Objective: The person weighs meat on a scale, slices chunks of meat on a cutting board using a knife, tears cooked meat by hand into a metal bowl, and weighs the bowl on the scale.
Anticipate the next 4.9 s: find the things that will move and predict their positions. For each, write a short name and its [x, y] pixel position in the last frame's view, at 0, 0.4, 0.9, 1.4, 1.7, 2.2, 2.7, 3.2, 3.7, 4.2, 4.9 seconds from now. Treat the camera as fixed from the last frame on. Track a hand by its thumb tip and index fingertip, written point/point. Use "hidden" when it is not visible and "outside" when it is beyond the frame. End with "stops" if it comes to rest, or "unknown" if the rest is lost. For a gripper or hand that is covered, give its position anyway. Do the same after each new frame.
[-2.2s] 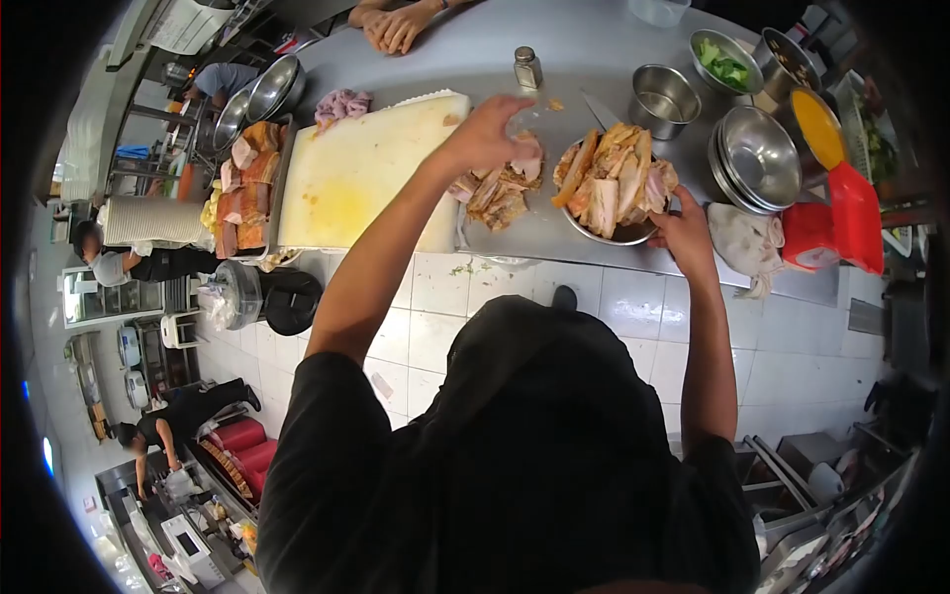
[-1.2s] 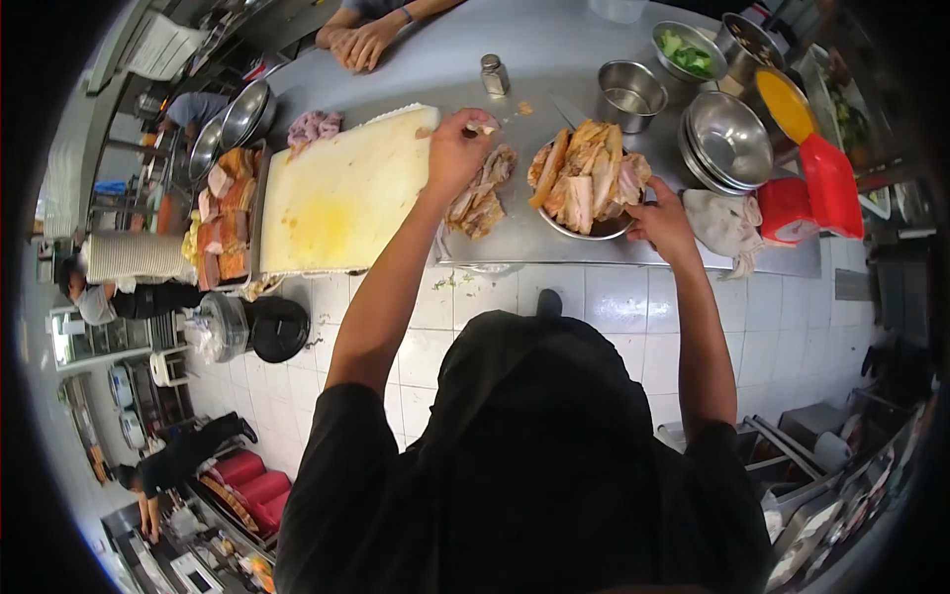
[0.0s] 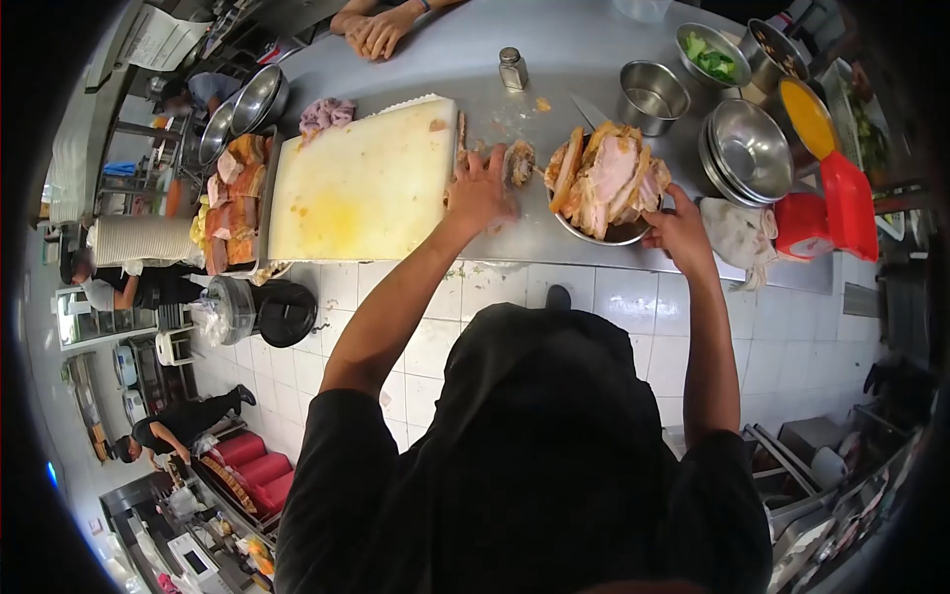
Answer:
metal bowl of cooked meat: [609, 186] [609, 186] [609, 186] [609, 186] [609, 186] [608, 184] [622, 190] [873, 198] [858, 195] [848, 189] [856, 194]
handful of cooked meat slices: [484, 180] [483, 165] [484, 122] [601, 144] [601, 161] [601, 161] hidden hidden hidden hidden hidden
left hand: [507, 215]/[501, 147] [493, 187]/[497, 150] [497, 149]/[480, 110] [617, 189]/[605, 136] [603, 186]/[585, 127] [539, 166]/[526, 137] [584, 113]/[597, 123] unknown
right hand: [646, 209]/[655, 183] [644, 208]/[653, 182] [645, 209]/[654, 183] [644, 210]/[651, 181] [644, 211]/[652, 183] [647, 211]/[653, 185] [661, 227]/[664, 193] [881, 246]/[881, 220] [872, 225]/[867, 219] [867, 220]/[864, 221] [881, 234]/[873, 242]

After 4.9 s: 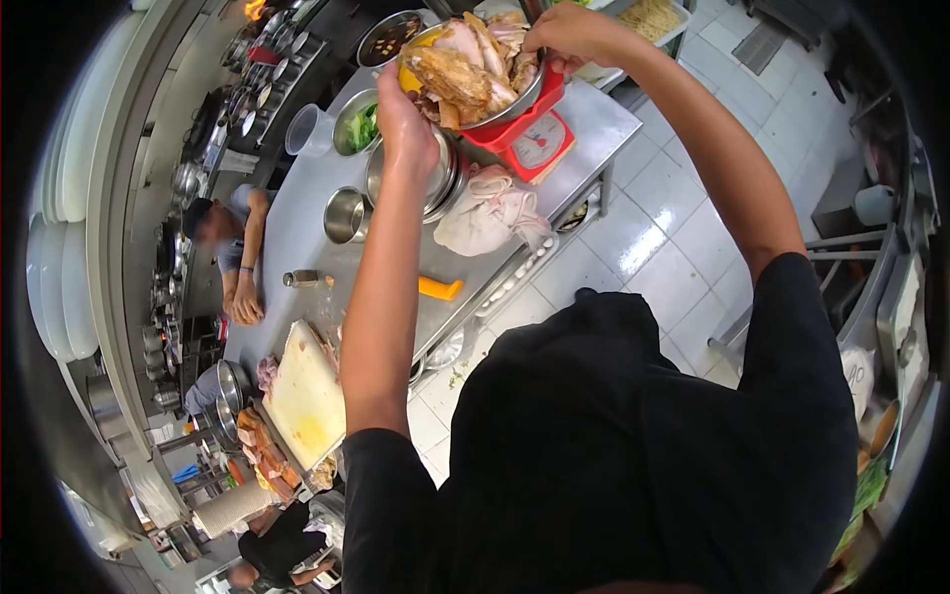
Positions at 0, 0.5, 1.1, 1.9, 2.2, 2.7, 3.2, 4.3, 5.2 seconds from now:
left hand: [391, 59]/[397, 71] [350, 101]/[360, 108] [393, 368]/[364, 377] [343, 356]/[320, 353] [313, 326]/[301, 328] [318, 324]/[305, 326] [332, 321]/[313, 321] [356, 363]/[330, 360] [352, 364]/[331, 356]
right hand: [531, 47]/[546, 59] [544, 23]/[546, 33] [620, 21]/[602, 11] [423, 311]/[422, 300] [442, 332]/[447, 317] [464, 320]/[465, 305] [538, 185]/[543, 173] [429, 316]/[431, 304] [580, 28]/[581, 34]

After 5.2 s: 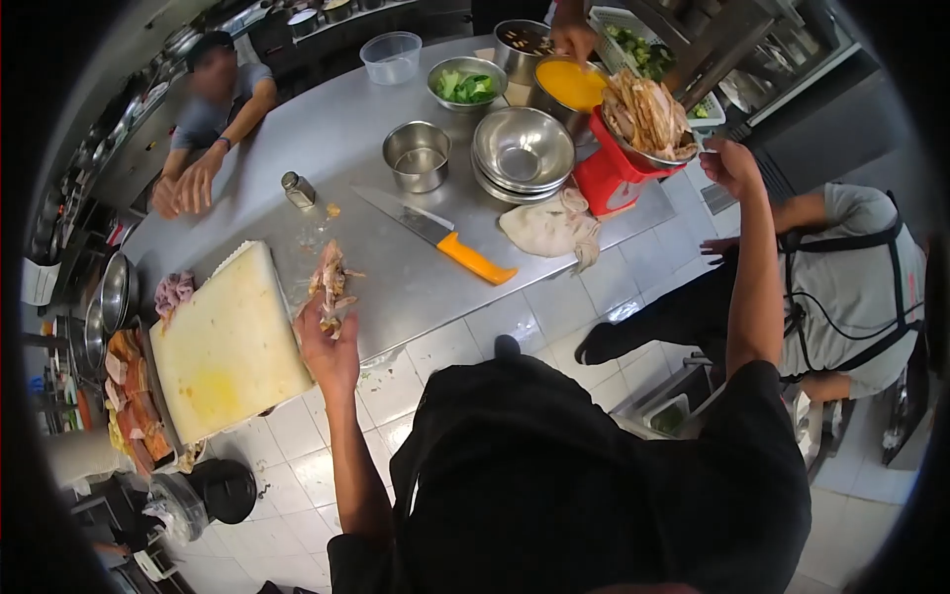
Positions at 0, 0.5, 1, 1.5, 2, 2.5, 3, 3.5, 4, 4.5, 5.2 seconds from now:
metal bowl of cooked meat: [647, 123] [646, 121] [651, 124] [650, 122] [656, 101] [547, 131] [403, 284] [388, 266] [381, 262] stops
long knife with yellow handle: [438, 235] [438, 235] [438, 235] [438, 235] [438, 235] [438, 235] [438, 235] [438, 235] [438, 235] [442, 230] [473, 235]
bunch of cooked meat scraps: [331, 287] [327, 293] [327, 293] [327, 293] [327, 293] [327, 279] [342, 281] [339, 305] [319, 299] [317, 302] [315, 306]
left hand: [351, 314]/[322, 294] [531, 193]/[517, 174] [617, 128]/[610, 126] [612, 132]/[600, 126] [439, 272]/[423, 254] [344, 313]/[310, 289] [335, 218]/[335, 200] [331, 270]/[330, 260] [307, 290]/[301, 270] [325, 259]/[316, 231] [367, 284]/[360, 243]
right hand: [708, 141]/[700, 143] [694, 133]/[689, 137] [690, 131]/[686, 136] [684, 131]/[681, 137] [695, 121]/[684, 114] [612, 143]/[593, 139] [457, 282]/[450, 282] [438, 266]/[435, 260] [487, 243]/[488, 233] [463, 264]/[458, 232] [507, 266]/[496, 235]

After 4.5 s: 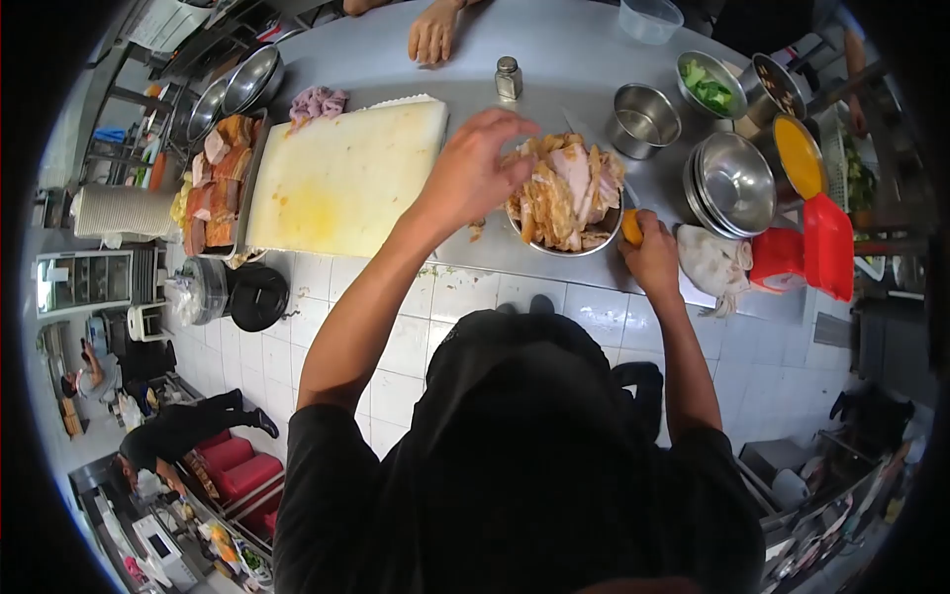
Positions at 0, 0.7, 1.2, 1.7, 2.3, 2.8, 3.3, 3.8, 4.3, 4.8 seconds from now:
long knife with yellow handle: [625, 200] [647, 231] [641, 205] [604, 287] [632, 295] [640, 229] [647, 223] stops
bunch of cooked meat scraps: [477, 191] [470, 192] [470, 192] [470, 192] [484, 189] [489, 188] [473, 134] [599, 201] [577, 232] hidden
left hand: [531, 164]/[536, 132] [545, 208]/[563, 168] [543, 209]/[525, 162] [536, 198]/[547, 160] [467, 224]/[473, 182] [508, 191]/[526, 154] [481, 148]/[484, 131] [598, 220]/[622, 212] [524, 246]/[540, 222] [471, 231]/[480, 195]
right hand: [626, 243]/[640, 213] [665, 274]/[672, 240] [657, 282]/[670, 247] [582, 352]/[604, 335] [617, 343]/[631, 328] [638, 265]/[649, 240] [636, 277]/[656, 258] [611, 238]/[620, 224] stops

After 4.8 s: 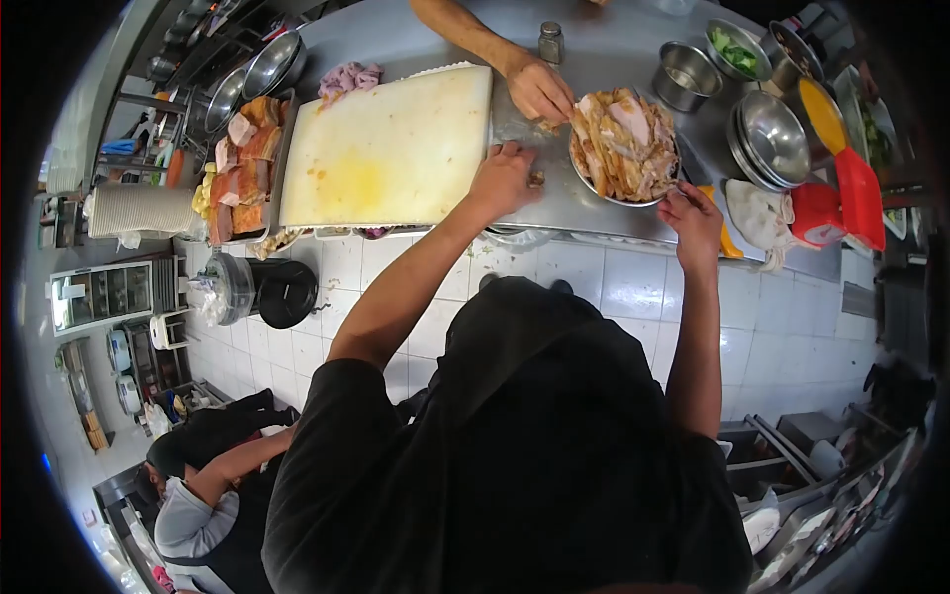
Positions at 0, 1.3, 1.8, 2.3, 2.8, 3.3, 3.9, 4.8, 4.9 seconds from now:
left hand: [529, 190]/[535, 155] [642, 112]/[645, 98] [644, 158]/[655, 140] [542, 131]/[543, 108] [550, 130]/[558, 123] [649, 116]/[659, 105] [620, 104]/[625, 91] [561, 128]/[568, 123] [560, 127]/[568, 123]
right hand: [672, 188]/[674, 182] [673, 222]/[673, 214] [666, 193]/[669, 180] [679, 195]/[681, 184] [681, 198]/[683, 190] [680, 186]/[679, 179] [683, 164]/[684, 158] [681, 168]/[683, 159] [672, 183]/[672, 177]

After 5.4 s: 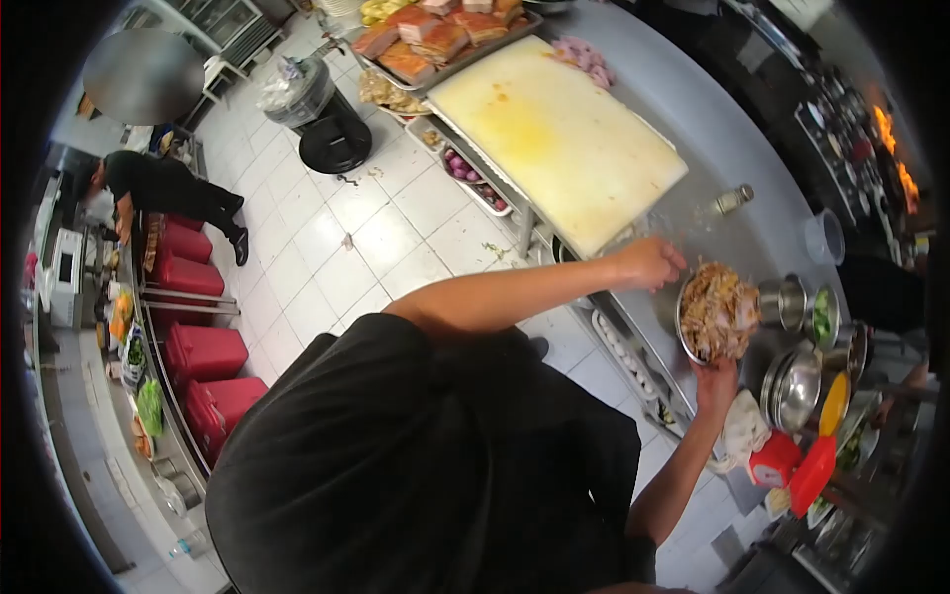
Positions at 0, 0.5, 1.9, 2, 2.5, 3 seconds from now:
metal bowl of cooked meat: [718, 313] [671, 341] [489, 137] [487, 137] hidden hidden
left hand: [671, 276]/[680, 269] [435, 202]/[444, 196] [312, 323]/[313, 323] [312, 312]/[312, 312] [325, 219]/[331, 219] [464, 99]/[468, 87]
right hand: [717, 353]/[720, 338] [668, 386]/[689, 362] [493, 157]/[498, 151] [495, 153]/[496, 151] [437, 256]/[440, 252] [706, 414]/[730, 398]

